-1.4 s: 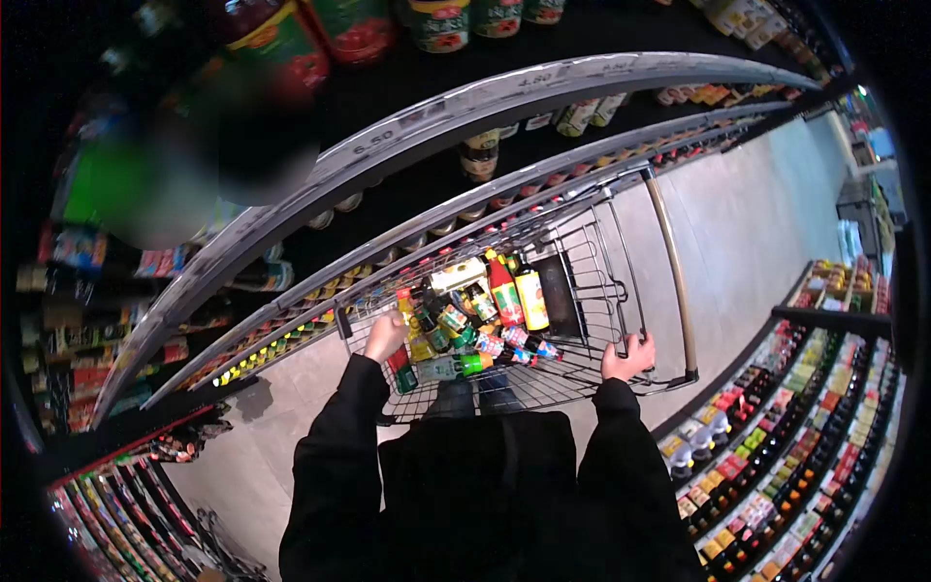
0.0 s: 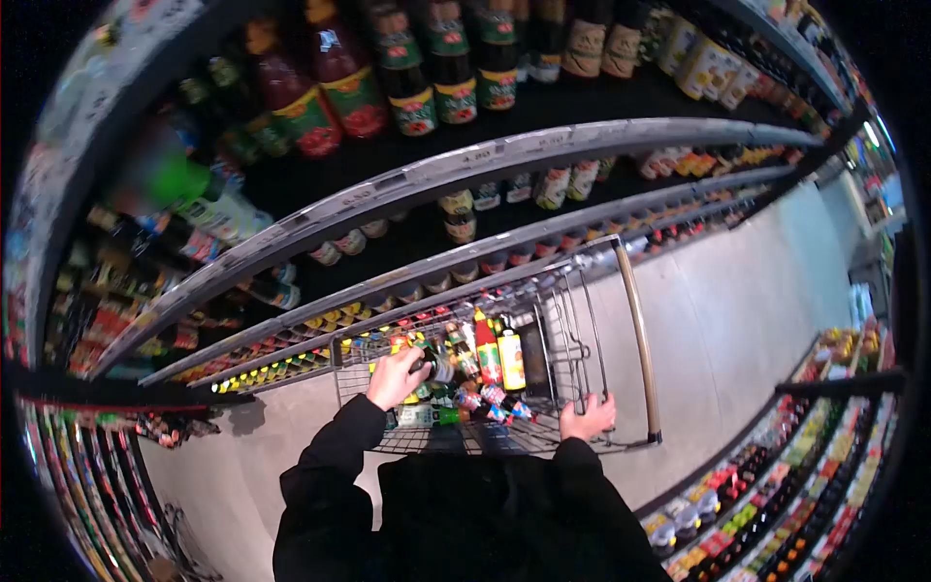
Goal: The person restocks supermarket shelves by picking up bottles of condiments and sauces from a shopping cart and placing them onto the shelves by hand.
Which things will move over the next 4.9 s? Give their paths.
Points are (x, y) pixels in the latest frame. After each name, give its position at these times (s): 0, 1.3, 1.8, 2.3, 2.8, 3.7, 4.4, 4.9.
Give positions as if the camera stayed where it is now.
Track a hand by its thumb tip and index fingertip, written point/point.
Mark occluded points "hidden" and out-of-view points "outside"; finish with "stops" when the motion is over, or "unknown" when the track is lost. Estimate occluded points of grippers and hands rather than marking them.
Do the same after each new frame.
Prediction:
dark soy sauce bottle with white label: (433, 364) (255, 167) (263, 156) (244, 167) (250, 166) (256, 172) stops
left hand: (428, 365)/(419, 358) (215, 104)/(200, 107) (223, 96)/(220, 73) (193, 130)/(200, 109) (238, 138)/(205, 104) (378, 349)/(373, 345) (467, 382)/(477, 393) (466, 408)/(466, 413)

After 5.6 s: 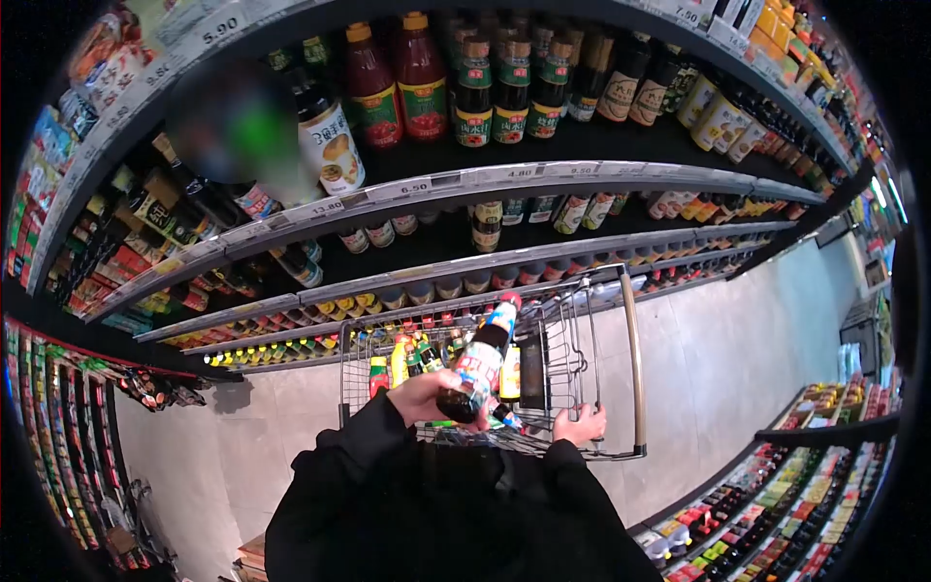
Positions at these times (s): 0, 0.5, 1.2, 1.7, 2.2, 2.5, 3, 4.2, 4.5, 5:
oyster sauce bottle with blue label and red cap: (479, 362) (445, 179) (415, 103) (417, 106) (388, 121) (380, 128) (377, 137) (364, 132) stops
left hand: (456, 382)/(492, 394) (479, 240)/(492, 216) (443, 153)/(428, 139) (438, 148)/(418, 130) (404, 97)/(379, 42) (388, 105)/(366, 49) (377, 108)/(364, 52) (419, 365)/(406, 361) (424, 357)/(416, 352) (432, 374)/(422, 364)

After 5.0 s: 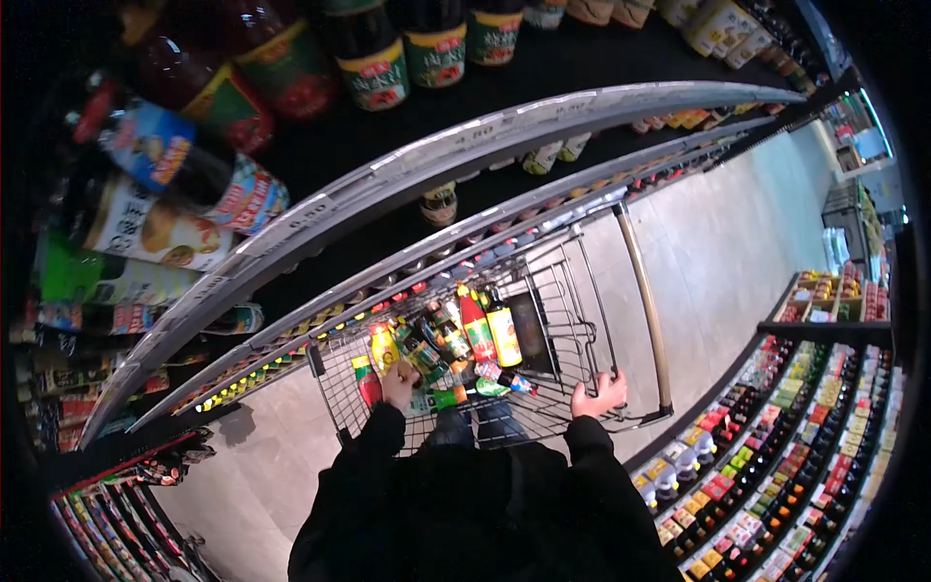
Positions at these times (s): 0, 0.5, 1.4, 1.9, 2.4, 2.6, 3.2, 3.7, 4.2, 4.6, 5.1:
dark sauce bottle with green label and tan cap: (410, 381) (365, 425) (250, 140) (259, 133) (246, 150) (253, 152) (236, 129) stops
soy sauce bottle with yellow and white label: (502, 332) (502, 332) (502, 332) (502, 332) (502, 332) (502, 332) (502, 332) (507, 333) (503, 350) (490, 390) (338, 176)
wire shopping cart: (484, 342) (481, 352) (488, 353) (487, 356) (487, 355) (487, 355) (497, 339) (518, 327) (512, 326) (499, 339) (500, 349)
left hand: (418, 373)/(404, 364) (349, 430)/(328, 408) (225, 76)/(191, 41) (211, 82)/(206, 25) (183, 88)/(180, 25) (185, 93)/(179, 31) (463, 350)/(456, 349) (520, 319)/(509, 315) (518, 350)/(506, 329) (530, 431)/(522, 376) (451, 313)/(275, 120)

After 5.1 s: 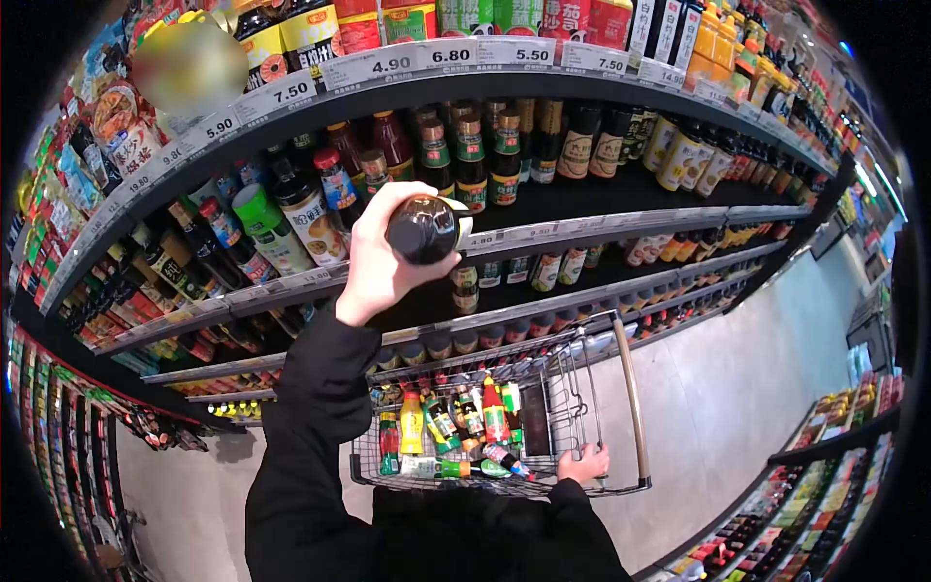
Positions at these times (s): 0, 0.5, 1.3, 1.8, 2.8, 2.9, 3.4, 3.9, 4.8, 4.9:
soy sauce bottle with yellow and white label: (428, 230) (441, 190) (531, 168) (532, 170) (501, 168) (499, 168) (499, 166) (494, 199) stops
left hand: (454, 256)/(433, 198) (460, 220)/(444, 166) (554, 191)/(533, 143) (546, 178)/(514, 143) (522, 168)/(478, 134) (518, 170)/(472, 137) (519, 193)/(479, 163) (409, 416)/(402, 410) (404, 453)/(394, 438) (417, 454)/(410, 443)

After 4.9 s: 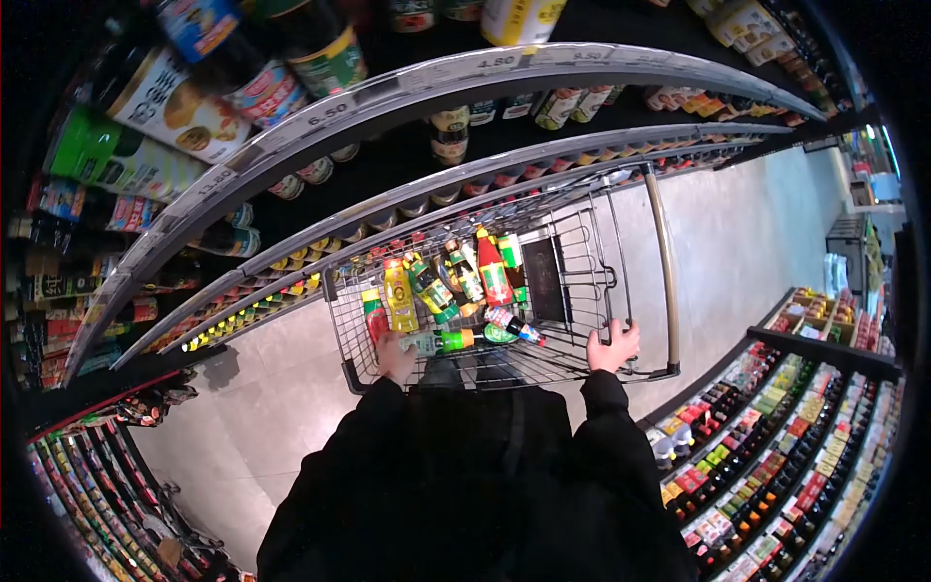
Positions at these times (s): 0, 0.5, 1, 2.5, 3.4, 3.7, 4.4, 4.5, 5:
dark sauce bottle with green label and tan cap: (431, 291) (431, 291) (443, 290) (544, 223) outside outside outside outside outside
wire shopping cart: (495, 288) (520, 274) (536, 267) (583, 258) stops
left hand: (412, 347)/(401, 334) (442, 310)/(431, 312) (451, 277)/(437, 284) (597, 241)/(570, 204) (581, 3)/outside (583, 11)/outside outside outside outside
right hand: (597, 333)/(611, 323) (602, 330)/(617, 318) (608, 326)/(619, 312) (658, 294)/(671, 286) stops

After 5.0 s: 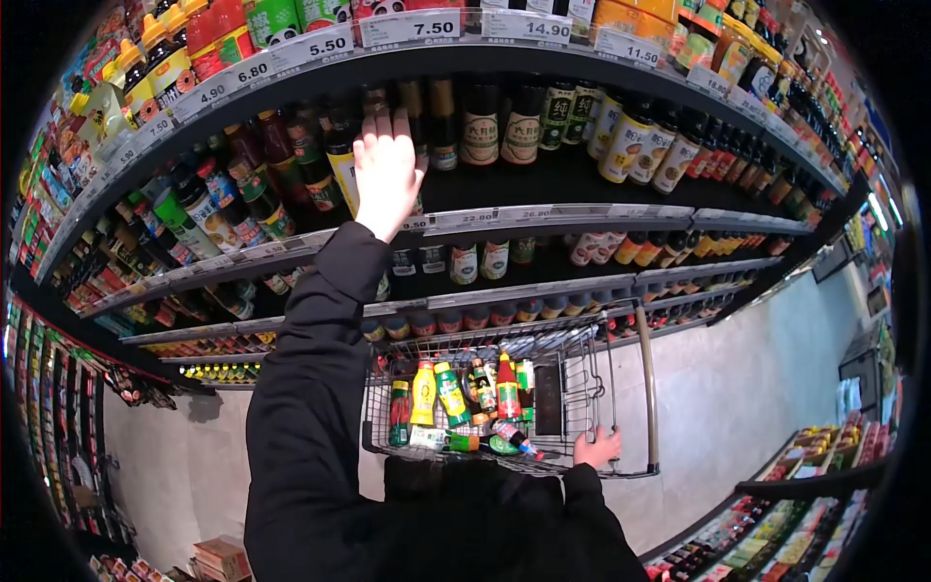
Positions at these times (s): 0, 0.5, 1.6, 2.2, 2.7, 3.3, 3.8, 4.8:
red ketchup squeeze bottle with yellow cap: (506, 388) (506, 388) (506, 381) (517, 406) (510, 398) (489, 181) (464, 145) (464, 148)
wire shopping cart: (505, 399) (513, 393) (536, 384) (549, 385) (531, 390) (526, 393) stops
left hand: (414, 155)/(401, 114) (466, 289)/(458, 286) (519, 389)/(497, 377) (532, 405)/(516, 394) (523, 413)/(510, 383) (515, 200)/(477, 153) (490, 174)/(443, 130) (485, 138)/(467, 78)

